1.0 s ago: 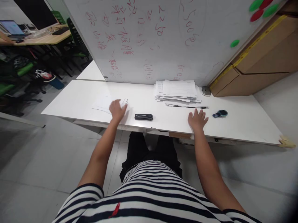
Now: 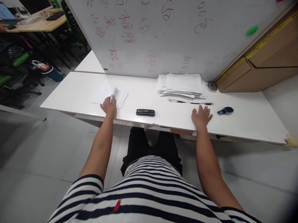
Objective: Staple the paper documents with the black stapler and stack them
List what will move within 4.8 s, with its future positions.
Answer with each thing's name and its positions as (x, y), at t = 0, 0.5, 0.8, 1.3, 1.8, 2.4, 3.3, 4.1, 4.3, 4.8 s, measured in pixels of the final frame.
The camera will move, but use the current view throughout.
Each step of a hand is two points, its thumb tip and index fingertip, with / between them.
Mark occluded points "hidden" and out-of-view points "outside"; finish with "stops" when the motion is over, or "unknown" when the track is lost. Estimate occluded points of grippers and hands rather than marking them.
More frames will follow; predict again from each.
paper document with QR code: (108, 95) (106, 95) (109, 95) (168, 125) (177, 127) (171, 129) (163, 123) (181, 120) (176, 119) (175, 120)
left hand: (114, 100)/(112, 98) (111, 101)/(110, 98) (115, 100)/(112, 97) (151, 129)/(154, 125) (118, 104)/(110, 97) (114, 101)/(111, 99) (151, 121)/(158, 118) (164, 120)/(166, 116) (164, 119)/(165, 119) (158, 120)/(158, 113)
right hand: (195, 109)/(200, 106) (195, 109)/(200, 106) (195, 109)/(200, 106) (168, 131)/(167, 120) (184, 135)/(187, 129) (177, 137)/(178, 132) (173, 132)/(171, 124) (186, 120)/(188, 117) (183, 120)/(183, 118) (185, 128)/(184, 126)

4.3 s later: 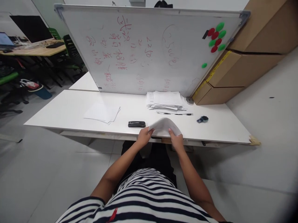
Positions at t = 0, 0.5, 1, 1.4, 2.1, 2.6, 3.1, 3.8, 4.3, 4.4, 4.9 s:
paper document with QR code: (164, 127) (163, 128) (164, 133) (159, 133) (157, 132) (157, 133) (156, 134) (168, 129) stops
left hand: (154, 128)/(155, 128) (149, 129)/(148, 122) (141, 127)/(140, 122) (140, 128)/(139, 123) (145, 115)/(143, 114) (147, 118)/(145, 115) (140, 117)/(141, 114) (138, 124)/(135, 122) stops
right hand: (170, 127)/(170, 127) (172, 135)/(172, 133) (172, 137)/(173, 135) (167, 135)/(167, 134) (164, 135)/(165, 133) (165, 135)/(165, 133) (164, 137)/(164, 136) (179, 133)/(178, 130) (177, 132)/(177, 129) stops

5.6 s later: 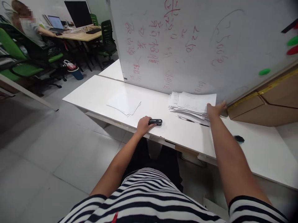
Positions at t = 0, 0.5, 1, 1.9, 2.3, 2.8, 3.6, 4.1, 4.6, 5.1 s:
printed white paper document: (123, 102) (123, 102) (125, 102) (123, 100) (131, 99) (177, 126) (182, 136) (173, 134) (181, 143) (176, 141)
left hand: (156, 124)/(152, 120) (155, 124)/(153, 119) (136, 106)/(131, 102) (127, 105)/(126, 105) (131, 104)/(131, 105) (162, 127)/(167, 125) (171, 133)/(174, 130) (167, 136)/(166, 133) (157, 124)/(157, 118) (157, 126)/(155, 123)
right hand: (209, 103)/(223, 100) (190, 129)/(195, 125) (190, 130)/(193, 126) (190, 130)/(193, 126) (190, 130)/(193, 126) (187, 139)/(181, 131) (184, 139)/(182, 138) (182, 145)/(179, 141) (191, 154)/(188, 154) (186, 151)/(183, 151)

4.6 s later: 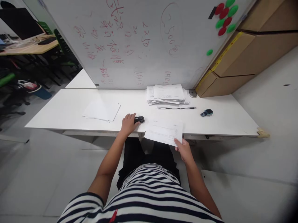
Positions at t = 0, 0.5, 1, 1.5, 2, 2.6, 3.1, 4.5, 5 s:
printed white paper document: (164, 132) (159, 131) (156, 132) (156, 131) (156, 130) (157, 132) (171, 129) (169, 97) (165, 93)
left hand: (139, 122)/(137, 116) (139, 124)/(137, 121) (137, 116)/(138, 117) (147, 113)/(145, 112) (149, 116)/(146, 113) (141, 125)/(138, 119) (138, 120)/(136, 119) stops
right hand: (174, 138)/(173, 139) (169, 137)/(168, 138) (166, 138)/(165, 138) (166, 139)/(165, 140) (166, 138)/(165, 139) (167, 138)/(166, 138) (183, 137)/(181, 135) (181, 102)/(182, 101) (178, 95)/(183, 90)

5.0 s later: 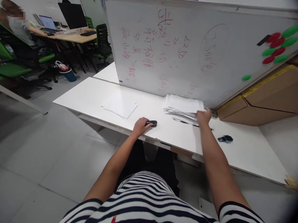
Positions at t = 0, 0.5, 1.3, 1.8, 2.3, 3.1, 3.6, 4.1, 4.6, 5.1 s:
printed white paper document: (120, 106) (120, 106) (120, 106) (120, 105) (121, 106) (121, 107) (123, 108) (143, 115) (173, 132) (174, 132)
left hand: (152, 124)/(149, 122) (152, 124)/(149, 122) (151, 124)/(149, 122) (137, 116)/(132, 109) (127, 113)/(125, 109) (128, 114)/(125, 111) (124, 111)/(124, 112) (139, 121)/(139, 112) (143, 124)/(152, 124) (163, 132)/(163, 127)
right hand: (198, 111)/(204, 107) (201, 111)/(207, 109) (180, 134)/(184, 129) (180, 133)/(184, 129) (180, 133)/(184, 129) (180, 133)/(184, 130) (180, 133)/(184, 129) (180, 136)/(183, 126) (181, 143)/(182, 137) (181, 138)/(181, 136)

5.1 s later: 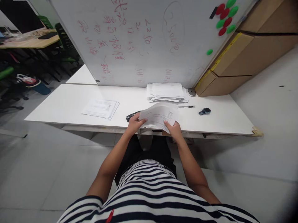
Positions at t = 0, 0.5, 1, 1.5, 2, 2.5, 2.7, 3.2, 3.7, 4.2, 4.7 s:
printed white paper document: (157, 116) (158, 117) (156, 119) (165, 121) (158, 123) (155, 123) (155, 123) (155, 122) (155, 123) (155, 124) (165, 117)
left hand: (147, 119)/(146, 115) (145, 120)/(145, 118) (145, 121)/(143, 119) (137, 117)/(134, 114) (137, 120)/(135, 117) (136, 121)/(136, 118) (137, 120)/(138, 118) (146, 110)/(143, 110) (146, 110)/(143, 108) (138, 118)/(136, 115) (138, 117)/(136, 116)
right hand: (164, 120)/(165, 119) (167, 123)/(167, 120) (165, 126)/(164, 125) (172, 130)/(171, 128) (167, 130)/(166, 128) (163, 129)/(163, 127) (163, 129)/(163, 127) (164, 129)/(163, 127) (163, 130)/(163, 127) (165, 130)/(165, 127) (179, 125)/(178, 123)

